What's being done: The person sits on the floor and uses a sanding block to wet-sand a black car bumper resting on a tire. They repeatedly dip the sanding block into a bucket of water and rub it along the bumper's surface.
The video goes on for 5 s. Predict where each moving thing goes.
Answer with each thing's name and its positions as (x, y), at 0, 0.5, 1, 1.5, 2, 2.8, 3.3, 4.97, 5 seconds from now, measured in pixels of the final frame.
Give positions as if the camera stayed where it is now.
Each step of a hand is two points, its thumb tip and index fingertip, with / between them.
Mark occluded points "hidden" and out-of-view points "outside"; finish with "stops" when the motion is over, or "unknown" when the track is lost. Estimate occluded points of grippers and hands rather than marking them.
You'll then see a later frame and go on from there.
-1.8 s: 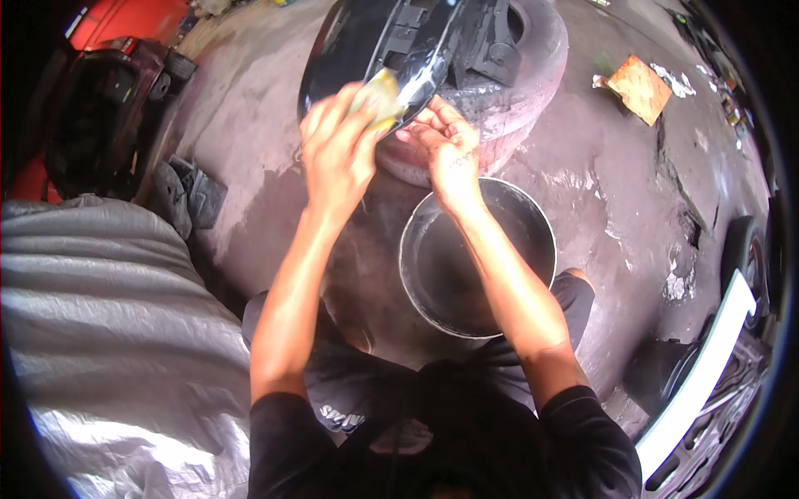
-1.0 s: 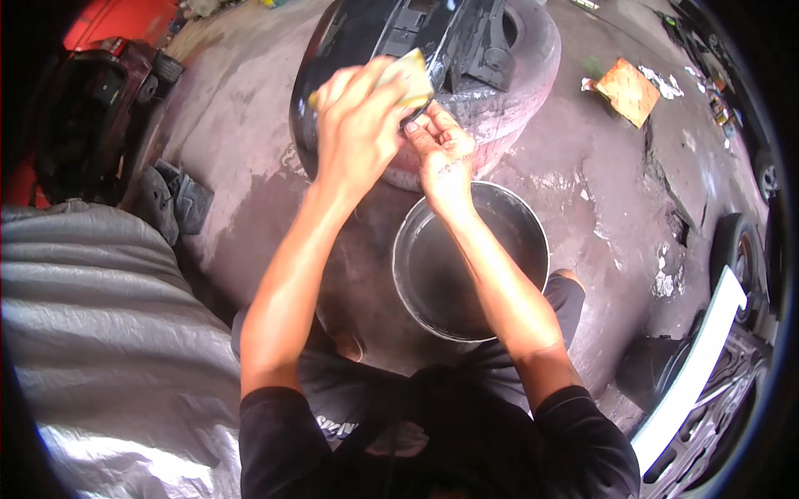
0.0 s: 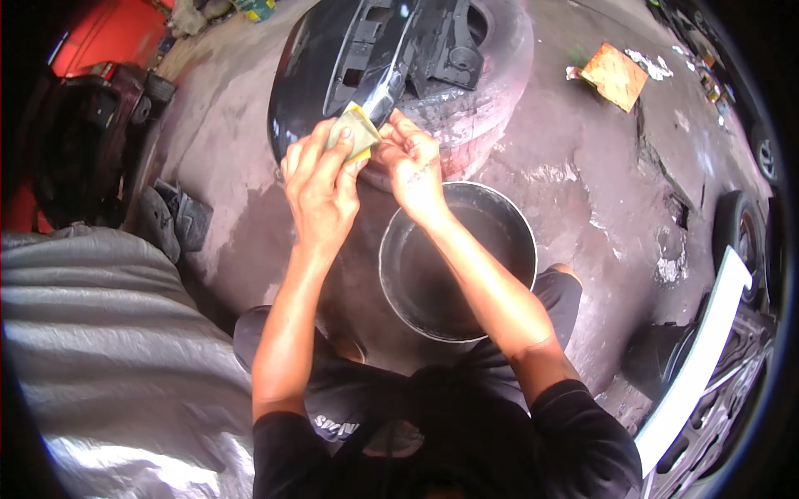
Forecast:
yellow sanding block wrapped in grey sandpaper: (353, 133) (369, 74) (320, 173) (387, 241) (395, 245) (388, 108) (337, 166) (376, 117) (373, 128)
left hand: (359, 154)/(350, 129) (376, 97)/(368, 71) (337, 196)/(319, 173) (365, 246)/(341, 215) (396, 260)/(381, 222) (270, 201)/(275, 198) (306, 209)/(328, 206) stops
right hand: (386, 148)/(387, 113) (383, 154)/(382, 113) (381, 159)/(378, 121) (403, 217)/(386, 190) (403, 256)/(398, 229) (419, 129)/(370, 102) (366, 177)/(333, 144) (393, 147)/(383, 107) (392, 146)/(383, 106)

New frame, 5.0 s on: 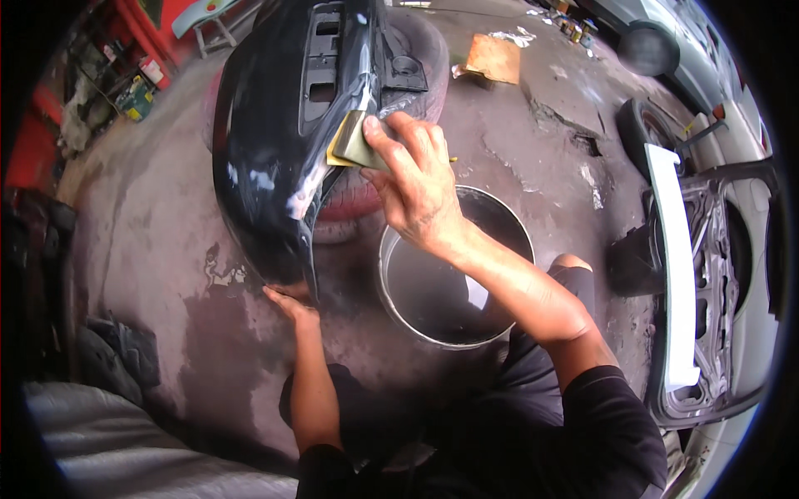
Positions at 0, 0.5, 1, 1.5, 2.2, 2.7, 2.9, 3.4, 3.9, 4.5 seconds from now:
yellow sanding block wrapped in grey sandpaper: (357, 141) (383, 77) (357, 139) (382, 73) (385, 77) (368, 117) (378, 83) (367, 114) (379, 75) (379, 95)
right hand: (378, 158)/(372, 110) (384, 117)/(394, 70) (374, 161)/(374, 110) (382, 111)/(394, 66) (384, 113)/(394, 68) (378, 136)/(381, 90) (383, 121)/(387, 74) (382, 138)/(380, 90) (385, 110)/(393, 62) (388, 124)/(391, 76)

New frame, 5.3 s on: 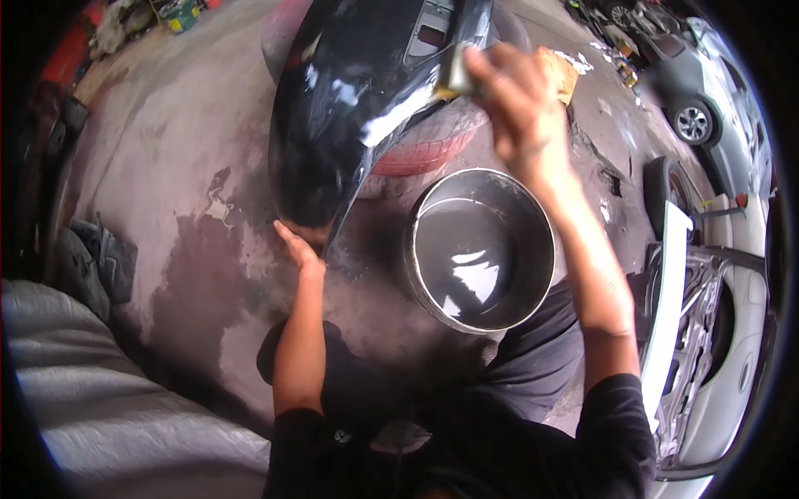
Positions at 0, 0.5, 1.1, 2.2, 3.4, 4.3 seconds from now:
yellow sanding block wrapped in grey sandpaper: (459, 72) (377, 151) (459, 82) (457, 79) (453, 74) (407, 117)
right hand: (473, 110)/(456, 63) (418, 169)/(390, 127) (474, 119)/(450, 71) (475, 115)/(448, 70) (466, 109)/(433, 68) (445, 142)/(409, 102)

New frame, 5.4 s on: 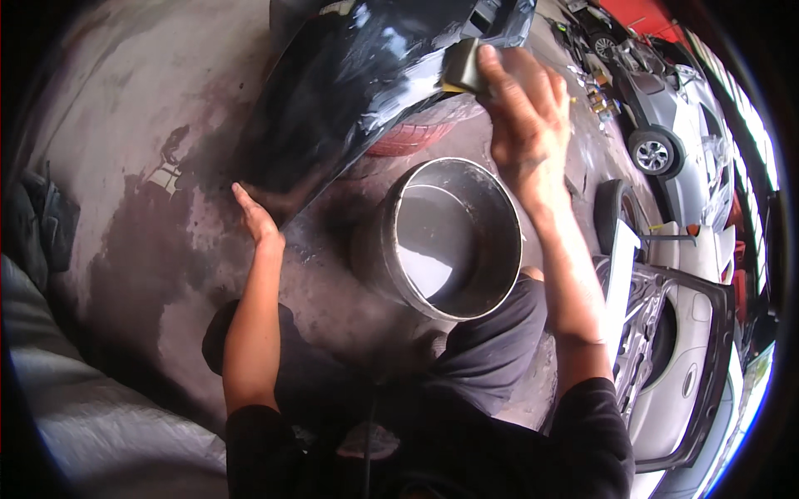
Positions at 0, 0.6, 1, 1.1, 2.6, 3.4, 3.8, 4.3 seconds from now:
yellow sanding block wrapped in grey sandpaper: (468, 69) (362, 122) (356, 131) (421, 88) (344, 139) (379, 107) (468, 191) (439, 209)
left hand: (234, 183)/(245, 198) (233, 184)/(245, 201) (233, 185)/(245, 201) (234, 184)/(246, 201) (232, 184)/(246, 198) (237, 183)/(251, 191) (303, 178)/(256, 162) (491, 82)/(484, 25)
right hand: (471, 112)/(458, 62) (406, 145)/(380, 97) (399, 155)/(380, 104) (430, 133)/(420, 82) (368, 187)/(342, 134) (420, 139)/(407, 84) (465, 215)/(475, 179) (444, 224)/(446, 198)

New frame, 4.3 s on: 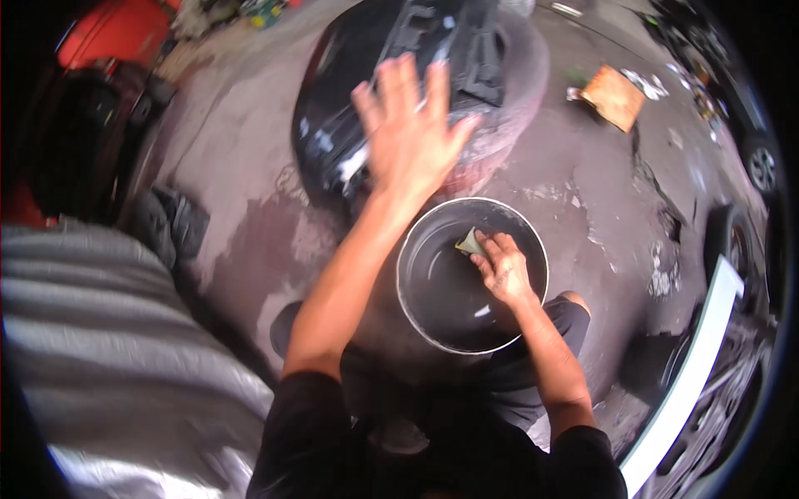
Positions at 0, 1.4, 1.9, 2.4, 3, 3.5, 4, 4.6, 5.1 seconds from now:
yellow sanding block wrapped in grey sandpaper: (473, 243) (496, 228) (491, 231) (484, 252) (478, 146) (440, 116) (381, 170) (440, 132) (379, 167)
left hand: (469, 120)/(436, 68) (453, 62)/(448, 83) (401, 160)/(412, 115) (335, 218)/(313, 196) (317, 218)/(339, 223) (319, 217)/(346, 218) (324, 218)/(351, 213) stops
right hand: (477, 258)/(481, 233) (495, 238)/(504, 218) (491, 242)/(499, 222) (485, 259)/(493, 240) (468, 170)/(500, 140) (419, 145)/(432, 125) (393, 184)/(404, 165) (417, 158)/(430, 141) (397, 184)/(393, 156)

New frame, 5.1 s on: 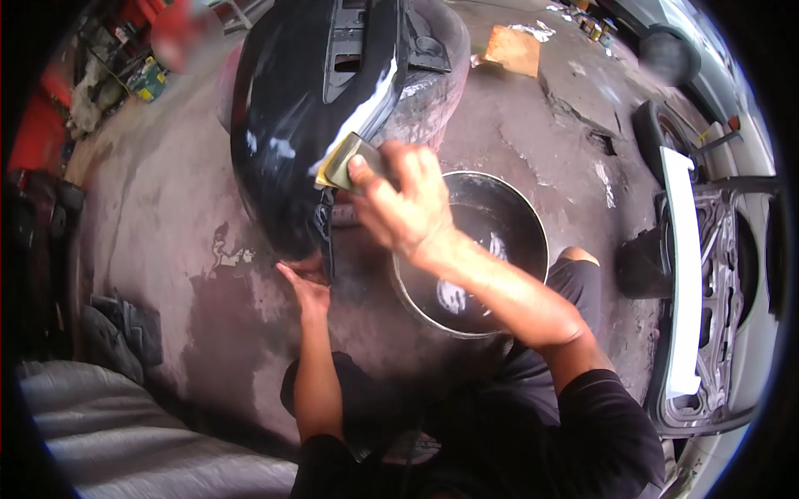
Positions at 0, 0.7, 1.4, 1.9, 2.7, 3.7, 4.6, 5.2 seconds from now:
yellow sanding block wrapped in grey sandpaper: (350, 165) (386, 93) (408, 50) (395, 88) (394, 61) (399, 62) (386, 103) (396, 88)
right hand: (372, 180)/(368, 144) (397, 115)/(399, 75) (417, 91)/(411, 54) (422, 106)/(399, 75) (428, 89)/(399, 52) (430, 94)/(399, 60) (417, 118)/(396, 85) (409, 108)/(411, 76)

